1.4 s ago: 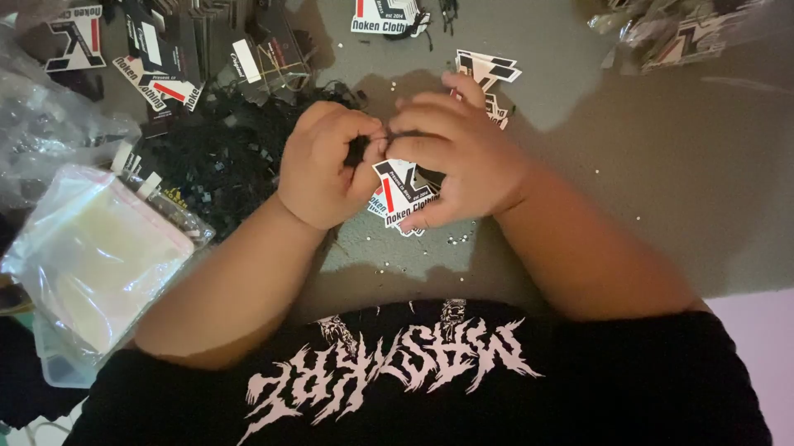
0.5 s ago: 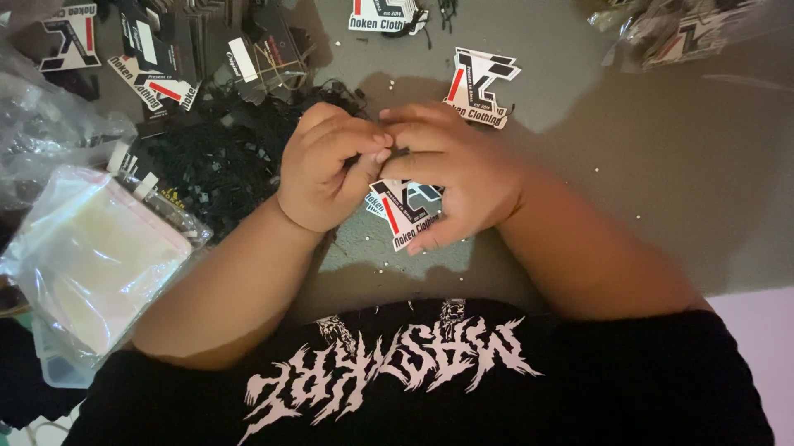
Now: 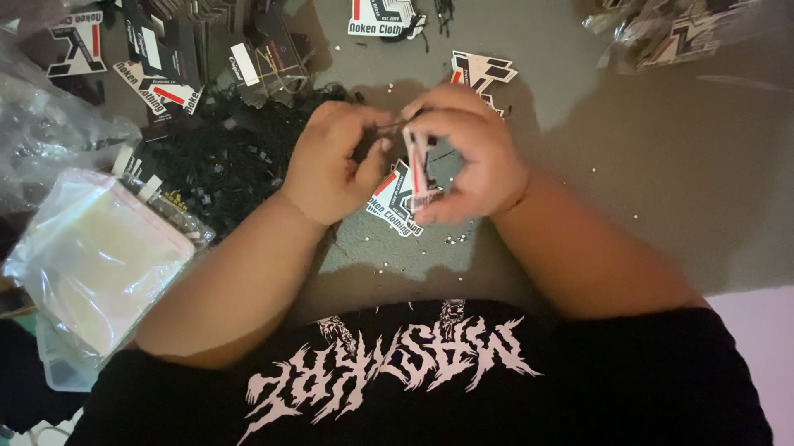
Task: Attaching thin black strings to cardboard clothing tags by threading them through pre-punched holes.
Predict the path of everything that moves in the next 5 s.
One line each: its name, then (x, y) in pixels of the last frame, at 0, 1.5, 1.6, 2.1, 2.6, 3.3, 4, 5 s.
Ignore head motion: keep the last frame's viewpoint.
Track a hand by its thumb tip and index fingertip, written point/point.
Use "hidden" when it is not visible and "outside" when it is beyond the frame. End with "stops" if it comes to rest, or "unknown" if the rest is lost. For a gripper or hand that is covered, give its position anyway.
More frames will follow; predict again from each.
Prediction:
white die-cut logo clothing tag: (419, 171) (375, 177) (370, 178) (365, 193) (331, 115) (385, 150) (320, 97) (391, 133)
thin black string: (390, 126) hidden hidden hidden (395, 136) (408, 141) (421, 147) (406, 135)
left hand: (380, 147)/(392, 121) (357, 163)/(368, 153) (354, 160)/(367, 152) (354, 172)/(366, 172) (305, 97)/(300, 96) (359, 132)/(352, 138) (289, 86)/(281, 91) (385, 138)/(380, 128)
right hand: (412, 216)/(402, 131) (387, 206)/(378, 137) (386, 175)/(388, 148) (382, 191)/(387, 108) (411, 144)/(421, 152) (410, 156)/(405, 110) (437, 127)/(437, 142) (416, 120)/(408, 121)

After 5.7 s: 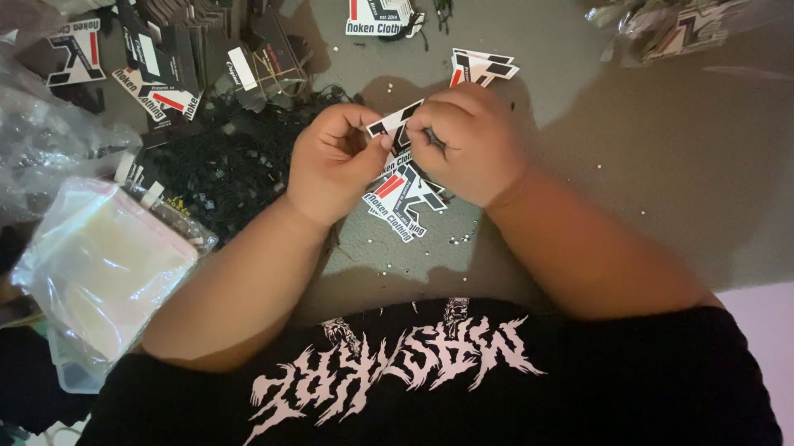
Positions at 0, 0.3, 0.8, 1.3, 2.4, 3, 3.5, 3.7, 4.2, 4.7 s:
white die-cut logo clothing tag: (396, 134) (394, 142) (399, 142) (402, 146) (400, 154) (400, 164) (405, 159) (405, 152) (396, 142) (400, 148)
thin black string: (428, 139) (402, 135) (408, 127) (411, 129) (420, 140) (420, 144) (407, 145) (414, 148) (407, 145) hidden
left hand: (389, 143)/(381, 124) (391, 139)/(385, 131) (397, 150)/(391, 134) (399, 157)/(398, 133) (394, 157)/(403, 125) (394, 158)/(404, 129) (406, 185)/(406, 146) (406, 176)/(405, 135) (409, 169)/(385, 136) (388, 137)/(381, 127)
right hand: (410, 122)/(414, 130) (404, 124)/(415, 139) (424, 125)/(426, 138) (431, 132)/(431, 143) (418, 133)/(416, 143) (421, 134)/(416, 144) (414, 147)/(413, 163) (418, 148)/(413, 151) (418, 143)/(404, 149) (414, 135)/(411, 137)

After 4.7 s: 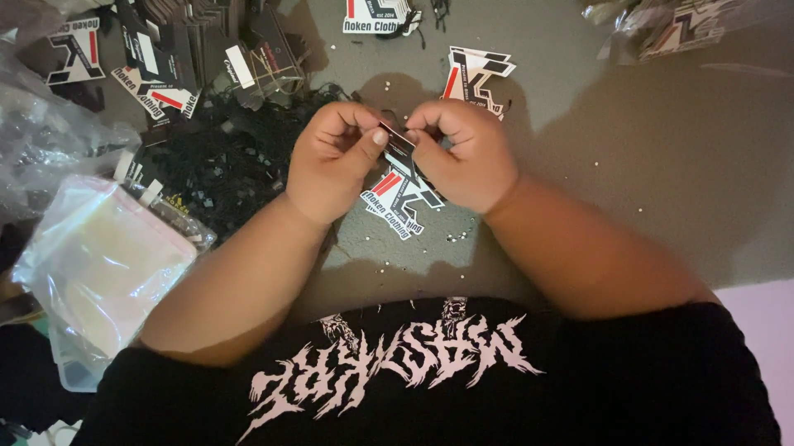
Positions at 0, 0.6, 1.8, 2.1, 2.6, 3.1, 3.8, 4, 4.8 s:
left hand: (386, 133)/(378, 124) (394, 146)/(377, 129) (395, 147)/(389, 124) (392, 145)/(390, 125) (394, 151)/(391, 130) (395, 149)/(393, 132) (397, 169)/(395, 136) (387, 158)/(393, 133) (400, 151)/(389, 138)
right hand: (411, 131)/(408, 133) (409, 128)/(404, 132) (413, 128)/(411, 131) (412, 130)/(412, 138) (413, 128)/(413, 140) (414, 128)/(421, 151) (417, 129)/(428, 152) (412, 133)/(409, 141) (406, 135)/(399, 146)

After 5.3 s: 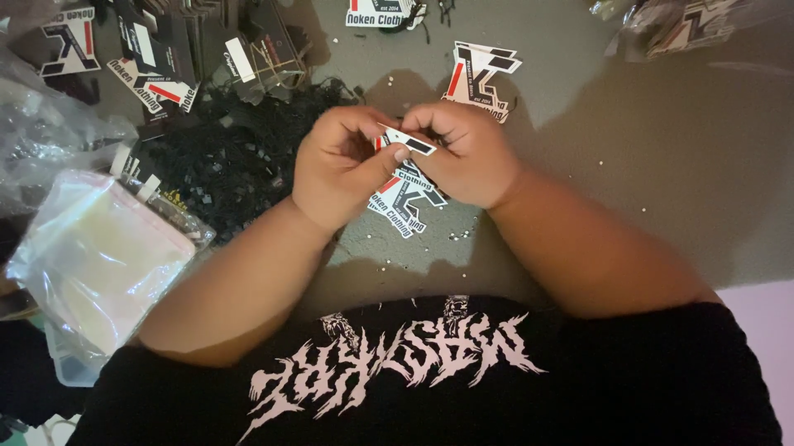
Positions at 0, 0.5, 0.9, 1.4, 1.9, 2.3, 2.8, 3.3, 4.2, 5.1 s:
white die-cut logo clothing tag: (407, 157) (384, 141) (414, 167) (403, 162) (404, 160) (405, 160) (404, 175) (412, 165) (343, 100) (387, 152)
thin black string: hidden (414, 120) (415, 122) (417, 116) (410, 116) (413, 118) (404, 136) (410, 125) (420, 107) (446, 111)
left hand: (406, 153)/(383, 134) (387, 141)/(368, 124) (403, 156)/(406, 157) (390, 143)/(396, 144) (395, 144)/(396, 142) (392, 142)/(402, 146) (391, 142)/(393, 155) (389, 148)/(397, 157) (309, 100)/(323, 81) (368, 130)/(372, 143)
right hand: (410, 131)/(402, 136) (418, 127)/(418, 130) (420, 125)/(417, 120) (424, 115)/(424, 121) (419, 118)/(419, 118) (419, 118)/(422, 122) (409, 141)/(404, 134) (411, 137)/(400, 130) (425, 105)/(428, 118) (455, 88)/(449, 51)

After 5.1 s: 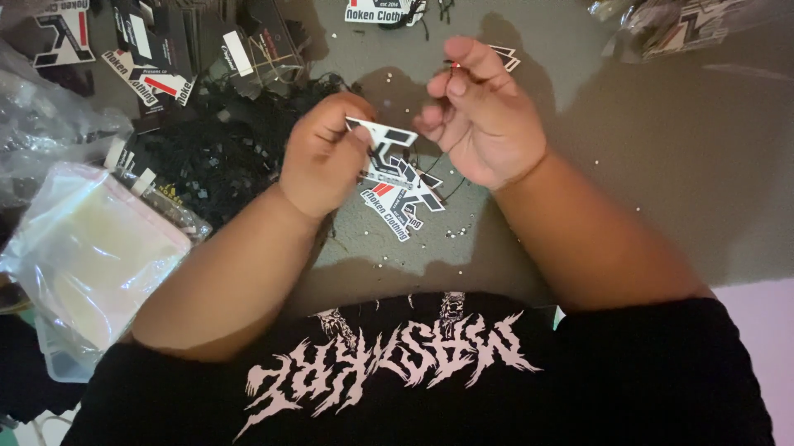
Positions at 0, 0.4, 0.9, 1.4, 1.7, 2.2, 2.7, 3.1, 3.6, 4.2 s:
white die-cut logo clothing tag: (385, 151) (388, 169) (390, 170) (391, 171) (391, 172) (401, 174) stops
thin black string: (444, 111) (460, 135) (433, 157) (449, 138) (455, 136) (454, 161) (406, 141) (401, 150) hidden hidden
left hand: (366, 129)/(369, 142) (378, 145)/(374, 154) (377, 142)/(377, 151) (380, 147)/(375, 156) (381, 147)/(378, 157) (388, 152)/(386, 154) (388, 153)/(386, 155) (393, 154)/(393, 157) (392, 152)/(394, 156) (393, 152)/(392, 167)
right hand: (453, 88)/(448, 51) (474, 64)/(477, 45) (421, 128)/(411, 113) (459, 91)/(450, 66) (478, 67)/(479, 46) (437, 124)/(438, 125) (409, 140)/(409, 135) (406, 152)/(402, 142) (409, 143)/(403, 149) (401, 146)/(405, 155)

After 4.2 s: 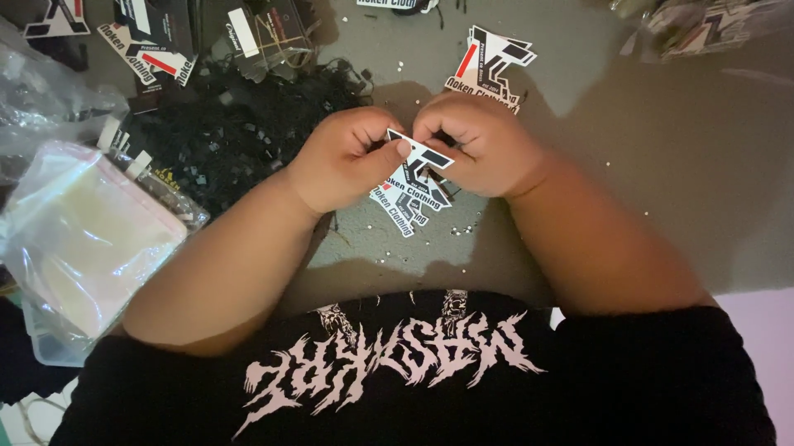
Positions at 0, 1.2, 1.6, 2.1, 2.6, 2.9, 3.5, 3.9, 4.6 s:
white die-cut logo clothing tag: (416, 165) (414, 152) (415, 143) (402, 140) (404, 145) (404, 148) (400, 150) (402, 152) (407, 147)
left hand: (404, 145)/(402, 161) (402, 145)/(404, 144) (398, 129)/(398, 135) (396, 129)/(400, 133) (399, 133)/(402, 131) (393, 134)/(400, 130) (392, 138)/(397, 135) (391, 140)/(396, 136) (392, 132)/(401, 131)
right hand: (414, 139)/(417, 150) (431, 119)/(425, 132) (423, 130)/(418, 131) (414, 124)/(408, 118) (424, 127)/(436, 143) (440, 123)/(435, 130) (429, 127)/(423, 139) (438, 123)/(430, 135) (517, 90)/(506, 88)

